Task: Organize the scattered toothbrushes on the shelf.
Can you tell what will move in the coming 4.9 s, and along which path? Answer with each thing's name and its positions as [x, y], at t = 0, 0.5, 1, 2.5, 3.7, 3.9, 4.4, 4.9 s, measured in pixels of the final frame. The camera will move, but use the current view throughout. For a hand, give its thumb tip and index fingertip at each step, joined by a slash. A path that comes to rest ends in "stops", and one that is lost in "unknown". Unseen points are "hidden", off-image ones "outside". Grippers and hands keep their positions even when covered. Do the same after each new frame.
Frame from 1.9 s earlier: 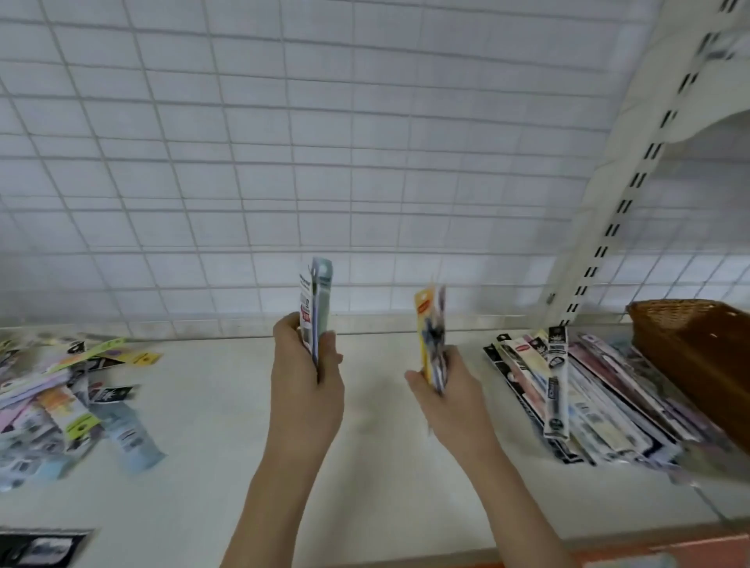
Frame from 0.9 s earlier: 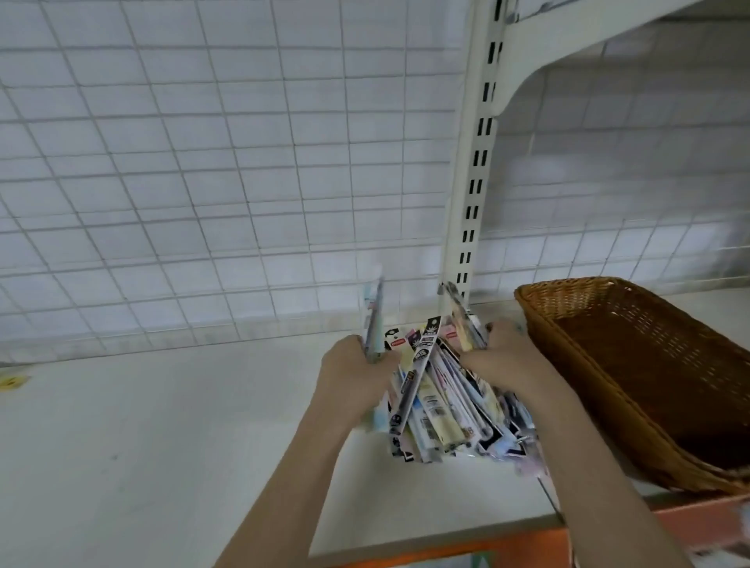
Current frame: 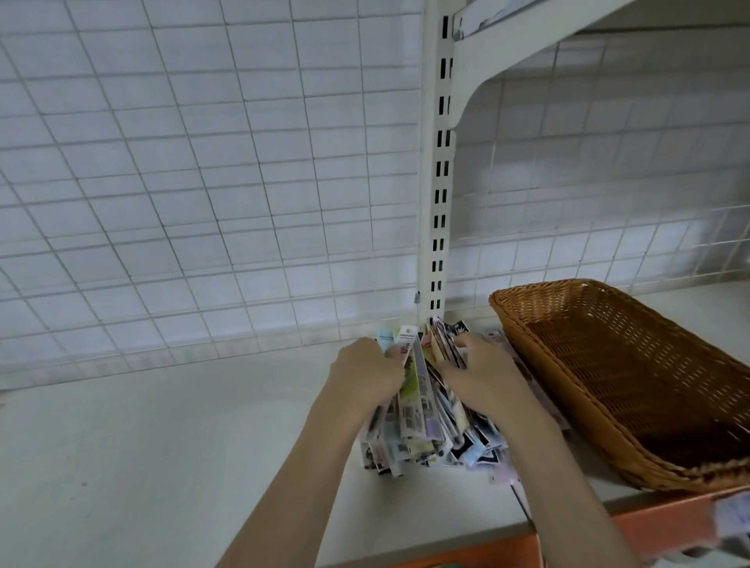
bunch of pale blue and white toothbrush packs: [405, 386] [388, 390] [388, 390] hidden hidden hidden hidden hidden
left hand: [394, 344]/[385, 381] [325, 367]/[320, 365] outside outside outside outside outside outside
right hand: [442, 356]/[449, 345] [405, 338]/[406, 329] [179, 427]/[184, 419] outside outside outside outside outside

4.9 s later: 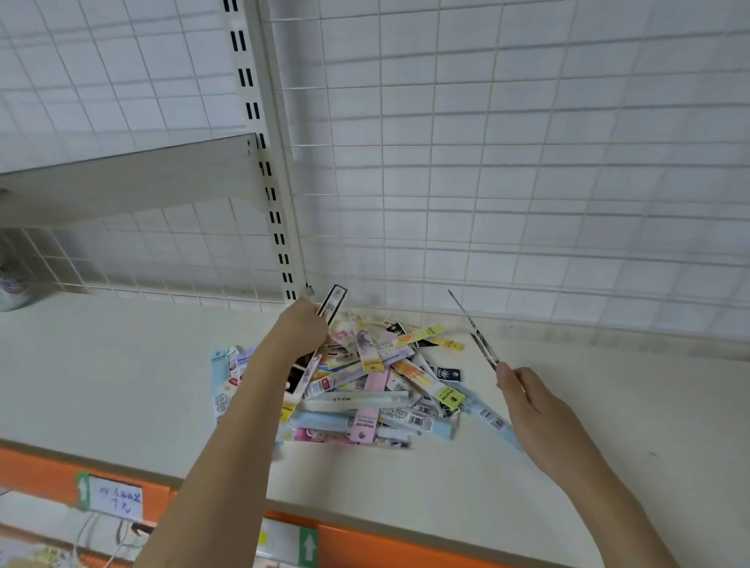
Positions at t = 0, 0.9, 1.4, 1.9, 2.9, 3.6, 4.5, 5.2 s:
bunch of mostly black-and-white toothbrush packs: [492, 357] [514, 379] [511, 384] [470, 358] [459, 316] [423, 303] [460, 307] [392, 318]
bunch of black, yellow and purple toothbrush packs: [316, 336] [333, 329] [343, 317] [329, 308] [294, 334] [280, 321] [311, 336] [277, 340]
left hand: [311, 327]/[323, 334] [315, 324]/[345, 329] [382, 330]/[352, 338] [322, 338]/[320, 337] [307, 339]/[287, 350] [295, 332]/[275, 345] [297, 364]/[297, 364] [302, 343]/[281, 368]
right hand: [493, 381]/[495, 382] [499, 369]/[497, 387] [508, 405]/[509, 400] [472, 373]/[467, 385] [464, 318]/[447, 310] [424, 318]/[431, 320] [449, 320]/[472, 339] [398, 327]/[409, 343]

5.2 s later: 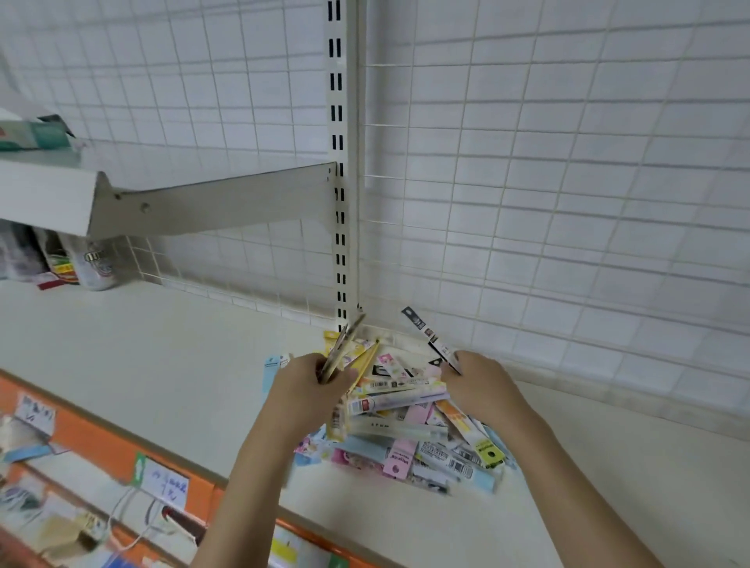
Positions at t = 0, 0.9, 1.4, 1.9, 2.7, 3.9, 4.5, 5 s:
bunch of mostly black-and-white toothbrush packs: [448, 357] [491, 385] [515, 412] [578, 446] [633, 429] [399, 412] [425, 405] [433, 381]
bunch of black, yellow and purple toothbrush packs: [333, 361] [328, 374] [346, 388] [405, 404] [488, 426] [288, 392] [296, 390] [262, 393]
left hand: [353, 366]/[331, 388] [327, 382]/[332, 380] [351, 387]/[337, 419] [413, 410]/[395, 436] [484, 437]/[473, 462] [282, 403]/[290, 421] [297, 397]/[293, 423] [263, 406]/[251, 431]
right hand: [446, 364]/[458, 384] [478, 394]/[484, 407] [489, 417]/[500, 406] [560, 433]/[552, 445] [606, 440]/[620, 462] [391, 428]/[397, 408] [431, 420]/[415, 410] [413, 386]/[427, 383]

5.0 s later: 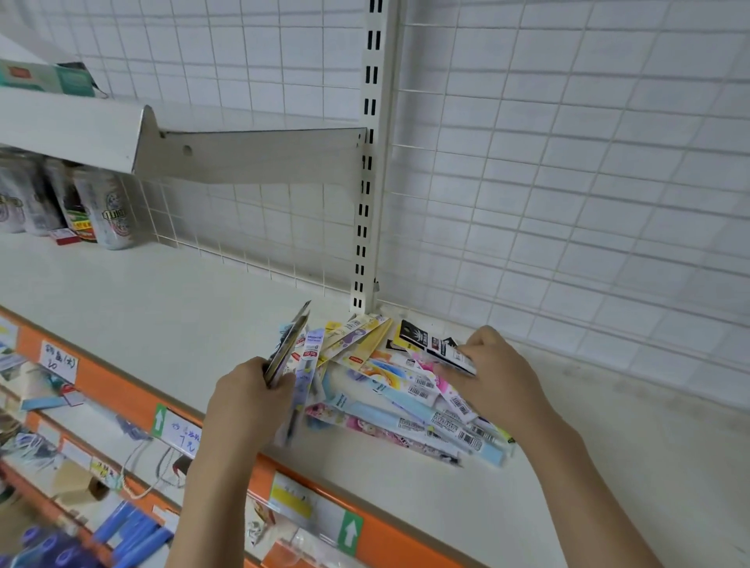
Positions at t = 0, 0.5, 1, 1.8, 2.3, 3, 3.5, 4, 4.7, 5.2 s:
bunch of mostly black-and-white toothbrush packs: [451, 356] [470, 349] [491, 368] [482, 365] [486, 362] [503, 364] [503, 366] [485, 352] [497, 333] [606, 390]
bunch of black, yellow and purple toothbrush packs: [281, 356] [310, 357] [344, 298] [364, 329] [372, 310] [394, 310] [387, 295] [377, 319] [365, 317] [441, 336]
left hand: [281, 369]/[270, 391] [300, 377]/[290, 391] [350, 314]/[328, 324] [364, 340]/[343, 333] [350, 326]/[347, 331] [372, 327]/[377, 336] [383, 322]/[391, 337] [385, 343]/[378, 337] [368, 343]/[361, 353] [454, 363]/[421, 357]
right hand: [431, 359]/[444, 358] [452, 350]/[465, 343] [492, 376]/[495, 387] [484, 376]/[482, 380] [492, 378]/[496, 392] [502, 379]/[513, 399] [503, 380]/[510, 399] [479, 370]/[490, 382] [494, 352]/[494, 352] [577, 395]/[588, 422]

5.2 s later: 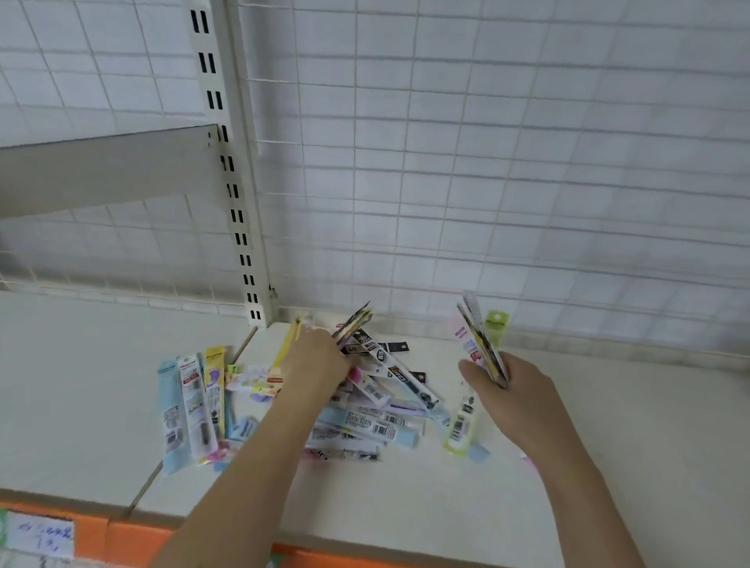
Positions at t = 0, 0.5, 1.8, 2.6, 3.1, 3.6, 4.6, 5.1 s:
bunch of mostly black-and-white toothbrush packs: [487, 355] [502, 377] [488, 365] [373, 352] [369, 364] [415, 321] [435, 379] [487, 331]
bunch of black, yellow and purple toothbrush packs: [345, 333] [334, 317] [359, 384] [267, 405] [266, 351] [292, 319] [279, 315] [316, 310]
left hand: [361, 357]/[329, 358] [336, 350]/[326, 350] [363, 395]/[349, 427] [268, 400]/[262, 445] [272, 360]/[263, 387] [305, 347]/[279, 347] [297, 331]/[289, 338] [349, 311]/[340, 321]
right hand: [465, 365]/[478, 386] [495, 396]/[493, 393] [480, 384]/[488, 389] [389, 373]/[387, 367] [376, 381]/[386, 381] [407, 336]/[425, 347] [423, 408]/[438, 401] [471, 339]/[474, 341]

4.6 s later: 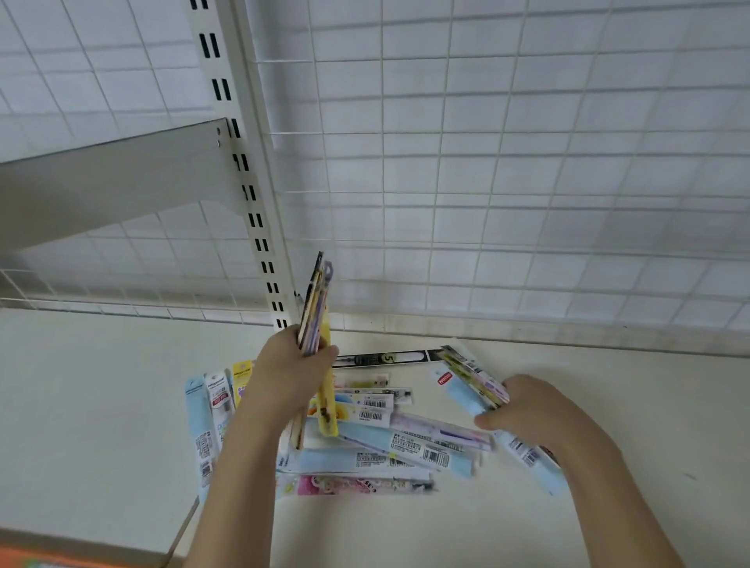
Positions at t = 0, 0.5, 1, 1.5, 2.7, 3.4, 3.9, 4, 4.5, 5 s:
bunch of mostly black-and-white toothbrush packs: [487, 391] [556, 341] outside outside outside hidden hidden hidden hidden hidden
bunch of black, yellow and purple toothbrush packs: [313, 334] [358, 330] [737, 365] outside outside hidden hidden hidden hidden hidden
slim black toothbrush pack: [384, 358] [384, 358] [384, 358] [384, 358] [384, 358] [384, 358] [379, 358] [379, 359] [395, 365] [404, 376]
left hand: [332, 348]/[324, 357] [393, 326]/[383, 337] [745, 348]/[725, 374] outside [741, 428]/[729, 421] [232, 471]/[209, 459] [182, 452]/[164, 439] [192, 445]/[171, 431] [257, 416]/[200, 423] [214, 445]/[213, 442]
right hand: [476, 424]/[491, 414] [533, 348]/[537, 351] outside outside outside [421, 417]/[409, 415] [395, 361]/[387, 361] [406, 360]/[393, 367] [400, 348]/[388, 356] [421, 394]/[405, 357]

